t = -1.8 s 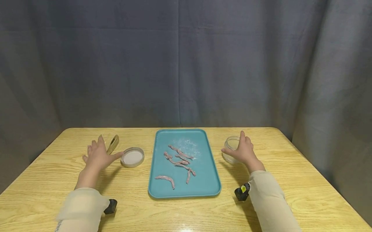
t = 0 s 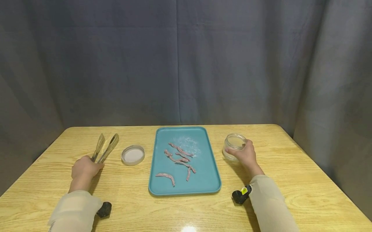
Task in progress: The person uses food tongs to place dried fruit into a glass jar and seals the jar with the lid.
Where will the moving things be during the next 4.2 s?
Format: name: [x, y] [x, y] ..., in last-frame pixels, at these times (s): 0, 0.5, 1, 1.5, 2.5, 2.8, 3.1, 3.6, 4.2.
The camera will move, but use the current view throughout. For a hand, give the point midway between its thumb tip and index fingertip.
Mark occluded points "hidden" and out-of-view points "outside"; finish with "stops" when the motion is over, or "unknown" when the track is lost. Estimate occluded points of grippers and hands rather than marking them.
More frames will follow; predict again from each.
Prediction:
metal food tongs: [96, 161] [96, 160] [101, 153] [110, 143] [128, 152] [130, 160] [132, 168] [133, 173] [133, 175]
left hand: [103, 163] [101, 161] [105, 153] [113, 144] [129, 155] [131, 162] [133, 167] [135, 171] [135, 176]

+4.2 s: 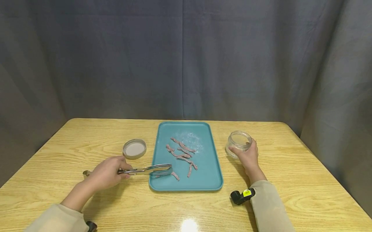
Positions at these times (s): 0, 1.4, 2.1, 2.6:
metal food tongs: [131, 171] [134, 158] [157, 137] [176, 128]
curved dried fruit strip: [171, 173] [173, 150] [194, 126] [213, 117]
left hand: [136, 171] [139, 157] [159, 139] [177, 129]

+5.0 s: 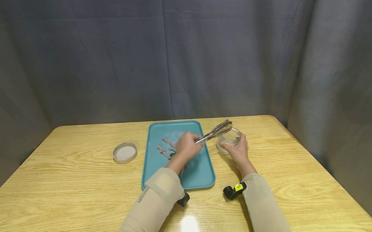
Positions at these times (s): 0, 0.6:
metal food tongs: [203, 139] [192, 133]
left hand: [203, 139] [193, 134]

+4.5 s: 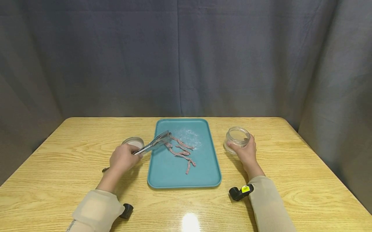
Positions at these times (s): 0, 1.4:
metal food tongs: [140, 151] [171, 118]
short dried fruit strip: [169, 144] [200, 113]
left hand: [145, 151] [172, 121]

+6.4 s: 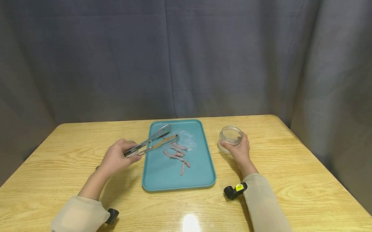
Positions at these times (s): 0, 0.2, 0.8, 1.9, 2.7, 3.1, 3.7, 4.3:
metal food tongs: [139, 150] [140, 154] [142, 159] [141, 163] [142, 164] [141, 161] [145, 146] [163, 128]
thin dried fruit strip: [177, 158] [177, 158] [177, 158] [179, 159] [180, 159] [179, 152] [183, 135] [201, 116]
left hand: [143, 149] [144, 153] [146, 159] [144, 164] [145, 164] [145, 162] [148, 147] [164, 130]

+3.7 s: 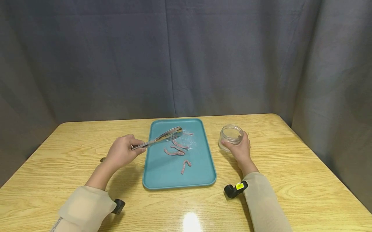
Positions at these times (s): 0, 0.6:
metal food tongs: [145, 144] [163, 126]
thin dried fruit strip: [184, 133] [202, 115]
left hand: [149, 146] [164, 129]

